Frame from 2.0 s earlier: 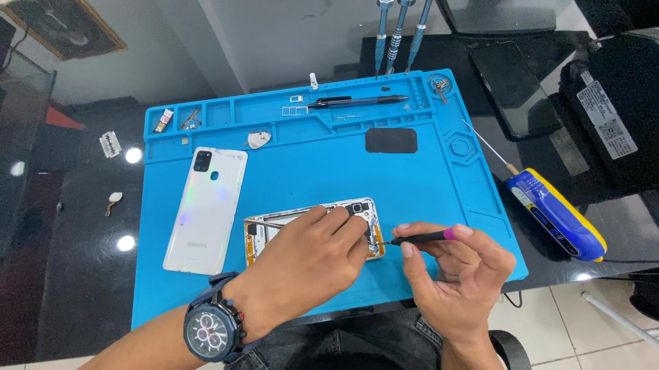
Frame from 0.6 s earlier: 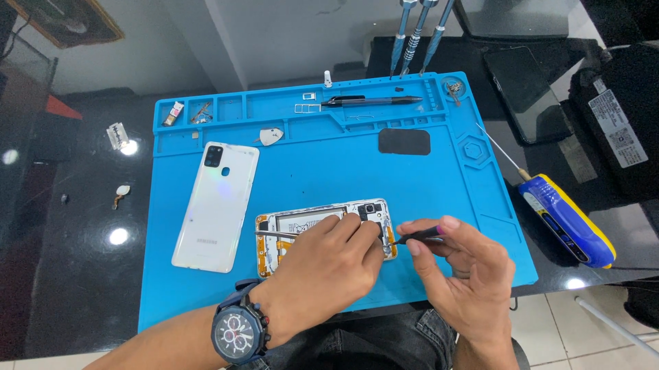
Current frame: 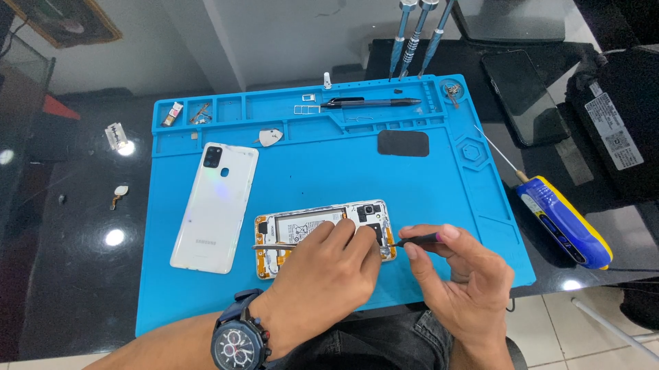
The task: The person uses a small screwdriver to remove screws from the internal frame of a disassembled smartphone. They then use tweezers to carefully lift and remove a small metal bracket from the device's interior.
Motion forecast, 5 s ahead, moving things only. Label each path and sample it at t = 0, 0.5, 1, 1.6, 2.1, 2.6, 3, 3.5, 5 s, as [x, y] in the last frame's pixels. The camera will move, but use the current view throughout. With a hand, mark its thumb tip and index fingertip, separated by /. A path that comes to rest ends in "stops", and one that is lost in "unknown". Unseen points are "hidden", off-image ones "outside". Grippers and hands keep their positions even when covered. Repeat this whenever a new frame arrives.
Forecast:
black precision screwdriver with pink cap: [419, 239] [417, 239] [422, 244] [431, 244] [427, 238] [418, 240] [422, 241] [425, 240] [433, 239]
metal tweezers: [291, 247] [293, 246] [298, 256] [314, 240] [304, 244] [298, 248] [295, 250] [295, 254] [294, 259]
left hand: [374, 246]/[362, 256] [367, 245]/[363, 254] [371, 252]/[364, 261] [381, 253]/[377, 266] [377, 253]/[374, 249] [370, 252]/[371, 249] [372, 252]/[370, 251] [369, 250]/[367, 249] [369, 258]/[371, 243]
right hand: [411, 252]/[443, 228] [410, 255]/[438, 230] [411, 254]/[441, 238] [421, 261]/[456, 235] [410, 254]/[448, 225] [413, 256]/[440, 226] [409, 252]/[443, 227] [416, 255]/[454, 232] [414, 254]/[465, 229]

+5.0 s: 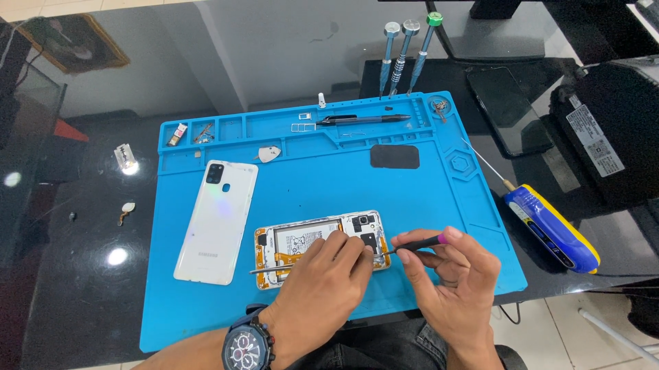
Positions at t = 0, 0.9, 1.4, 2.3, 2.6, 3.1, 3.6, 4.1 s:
black precision screwdriver with pink cap: [419, 244] [535, 251] [542, 252] [540, 254] [534, 258] [483, 255] [393, 211] [395, 209]
metal tweezers: [290, 267] [371, 204] [380, 156] hidden hidden [235, 284] [241, 197] [249, 215]
left hand: [362, 265]/[364, 251] [410, 212]/[425, 205] [446, 163]/[457, 157] [563, 334]/[550, 312] outside/[432, 369] [310, 295]/[309, 305] [302, 201]/[289, 198] [320, 296]/[316, 219]
right hand: [403, 258]/[447, 233] [508, 253]/[582, 252] [513, 256]/[589, 246] [515, 257]/[589, 253] [515, 252]/[589, 251] [461, 253]/[525, 251] [385, 231]/[406, 194] [385, 232]/[410, 196]

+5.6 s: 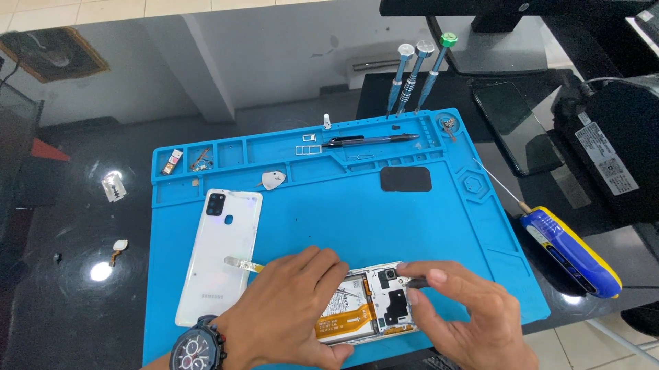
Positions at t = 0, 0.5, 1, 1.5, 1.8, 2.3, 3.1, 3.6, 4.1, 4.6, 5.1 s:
black precision screwdriver with pink cap: [417, 283] [426, 276] [425, 284] [426, 277] [427, 275] [431, 278] [434, 272] [425, 285] [433, 276] [440, 281] [444, 279]
metal tweezers: [288, 277] [280, 276] [342, 240] [362, 243] [358, 244] [358, 243] [359, 243] [357, 242] [357, 243] [361, 242] [362, 241]
left hand: [356, 355]/[347, 275] [357, 358]/[343, 279] [360, 254]/[369, 229] [376, 255]/[386, 240] [371, 257]/[384, 240] [371, 257]/[386, 236] [371, 259]/[386, 239] stops
right hand: [413, 301]/[433, 269] [413, 296]/[445, 266] [427, 301]/[439, 270] [416, 294]/[441, 260] [416, 296]/[440, 259] [413, 295]/[450, 262] [423, 289]/[450, 250] [413, 297]/[442, 271] [419, 293]/[454, 259] [428, 298]/[463, 260] [434, 296]/[469, 260]

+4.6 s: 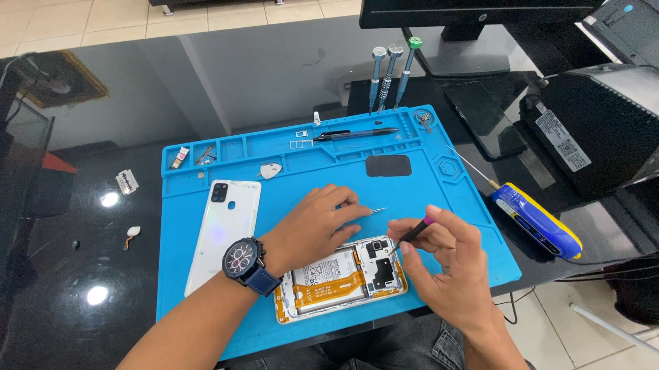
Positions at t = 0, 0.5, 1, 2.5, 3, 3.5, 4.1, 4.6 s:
black precision screwdriver with pink cap: [413, 233] [416, 232] [422, 231] [426, 232] [421, 237] [407, 236] [401, 236] [405, 229]
metal tweezers: [348, 217] [349, 215] [350, 216] [339, 212] [338, 214] [342, 214] [344, 240] [309, 224]
left hand: [358, 230]/[371, 214] [359, 228]/[372, 214] [360, 230]/[372, 213] [344, 221]/[346, 212] [343, 221]/[346, 211] [342, 221]/[341, 215] [341, 272]/[350, 243] [319, 261]/[320, 226]
right hand: [405, 251]/[429, 212] [410, 249]/[435, 212] [414, 249]/[442, 209] [419, 252]/[447, 215] [416, 256]/[439, 222] [406, 252]/[417, 216] [403, 254]/[410, 225] [400, 242]/[399, 237]

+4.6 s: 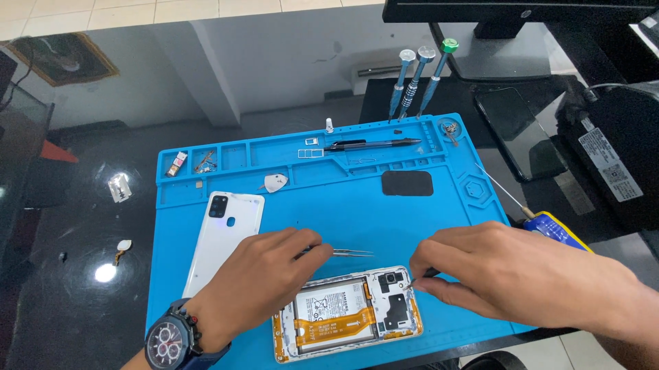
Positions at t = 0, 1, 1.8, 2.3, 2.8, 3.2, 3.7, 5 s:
black precision screwdriver with pink cap: [427, 273] [427, 266] [418, 249] [411, 245] [414, 245] [414, 242] [424, 242] [418, 248]
metal tweezers: [315, 251] [341, 262] [321, 252] [331, 256] [332, 256] [333, 256] [334, 258] [336, 266]
left hand: [325, 292]/[328, 255] [360, 342]/[339, 265] [333, 290]/[344, 251] [343, 288]/[351, 251] [345, 284]/[350, 251] [346, 287]/[349, 251] [349, 290]/[352, 255] [353, 294]/[345, 266]
right hand: [421, 291]/[419, 281] [417, 289]/[398, 243] [416, 269]/[405, 244] [396, 262]/[394, 231] [409, 262]/[396, 244] [400, 261]/[397, 238] [401, 258]/[406, 222] [405, 272]/[415, 239]

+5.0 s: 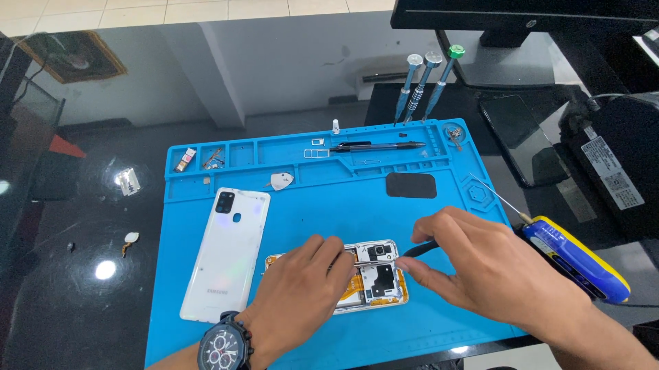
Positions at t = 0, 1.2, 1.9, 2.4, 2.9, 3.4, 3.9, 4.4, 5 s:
black precision screwdriver with pink cap: [420, 249] [433, 246] [500, 174] [549, 166] [559, 158] [601, 137] [574, 244] [582, 216] [591, 145]
metal tweezers: [338, 265] [348, 263] [331, 276] [432, 240] [474, 188] [465, 187] [468, 187] [384, 207] [315, 252]
blue and yellow electric glue remover tool: [576, 258] [576, 258] [576, 258] [576, 258] [576, 258] [576, 258] [618, 263] [640, 247] [580, 163]
left hand: [354, 294]/[347, 265] [358, 280]/[345, 265] [353, 287]/[340, 262] [453, 234]/[439, 223] [486, 196]/[483, 186] [472, 187]/[476, 185] [477, 192]/[480, 186] [408, 225]/[403, 189] [326, 263]/[322, 247]
right hand: [407, 271]/[418, 239] [416, 263]/[419, 245] [485, 183]/[494, 164] [533, 165]/[539, 153] [546, 160]/[554, 144] [593, 133]/[606, 110] [546, 251]/[556, 219] [571, 203]/[594, 206] [557, 169]/[576, 151]

